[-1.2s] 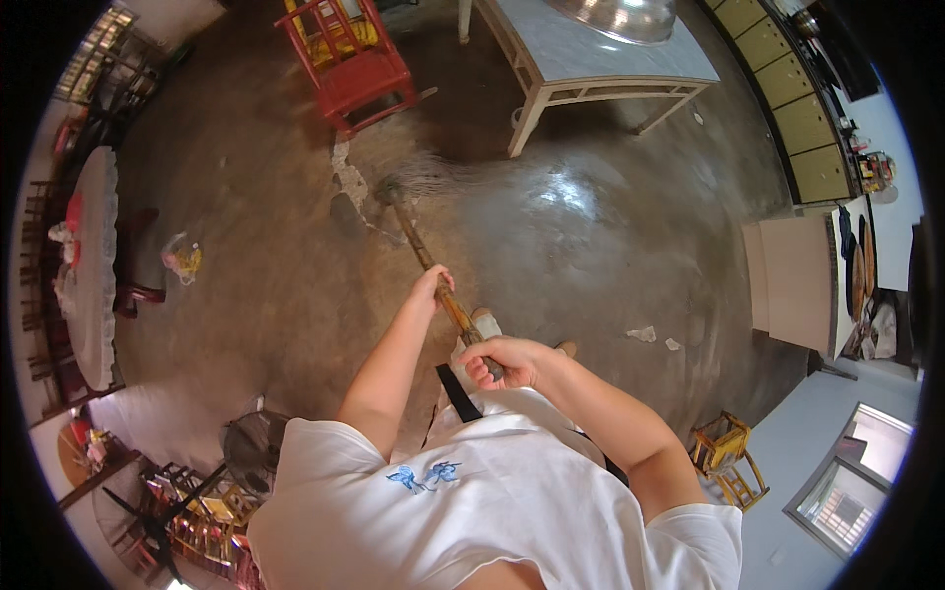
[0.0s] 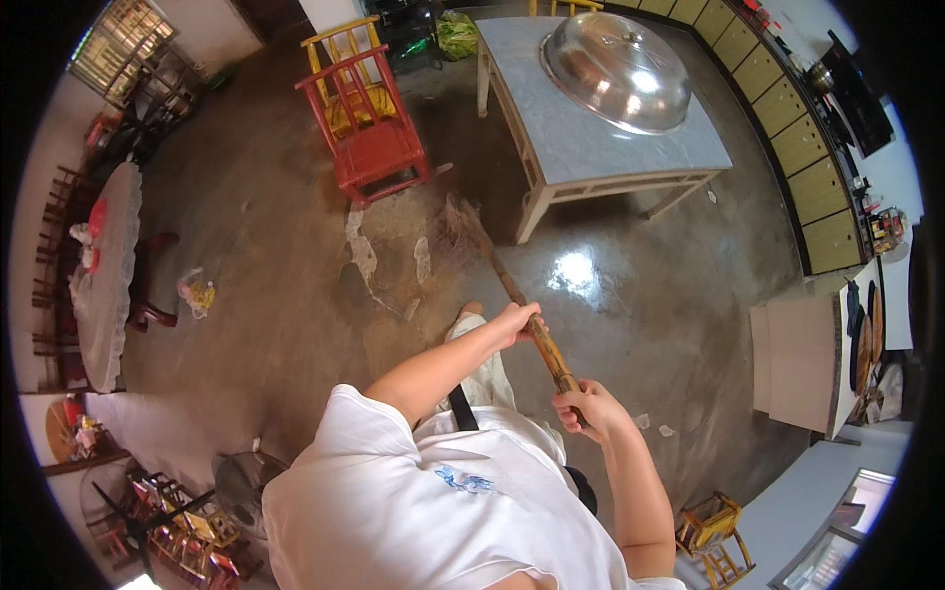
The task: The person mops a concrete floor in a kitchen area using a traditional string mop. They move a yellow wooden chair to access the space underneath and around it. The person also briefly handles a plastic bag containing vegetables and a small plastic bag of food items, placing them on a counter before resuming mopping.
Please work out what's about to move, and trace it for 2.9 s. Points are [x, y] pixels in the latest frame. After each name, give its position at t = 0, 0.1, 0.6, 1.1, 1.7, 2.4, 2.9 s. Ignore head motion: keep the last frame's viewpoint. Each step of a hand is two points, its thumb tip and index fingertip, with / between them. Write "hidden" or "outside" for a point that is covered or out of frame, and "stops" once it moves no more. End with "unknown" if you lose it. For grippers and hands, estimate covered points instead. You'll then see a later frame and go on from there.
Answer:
string mop with wooden handle: [512, 289] [503, 246] [465, 111] [476, 168] [426, 288] [285, 300] [276, 320]
left hand: [539, 307]/[539, 315] [534, 277]/[534, 285] [484, 140]/[481, 147] [482, 189]/[484, 203] [451, 301]/[446, 303] [324, 312]/[321, 314] [312, 318]/[312, 319]
right hand: [556, 399]/[565, 397] [549, 371]/[558, 367] [473, 161]/[478, 165] [473, 227]/[477, 231] [387, 374]/[395, 383] [269, 381]/[279, 386] [269, 357]/[282, 344]

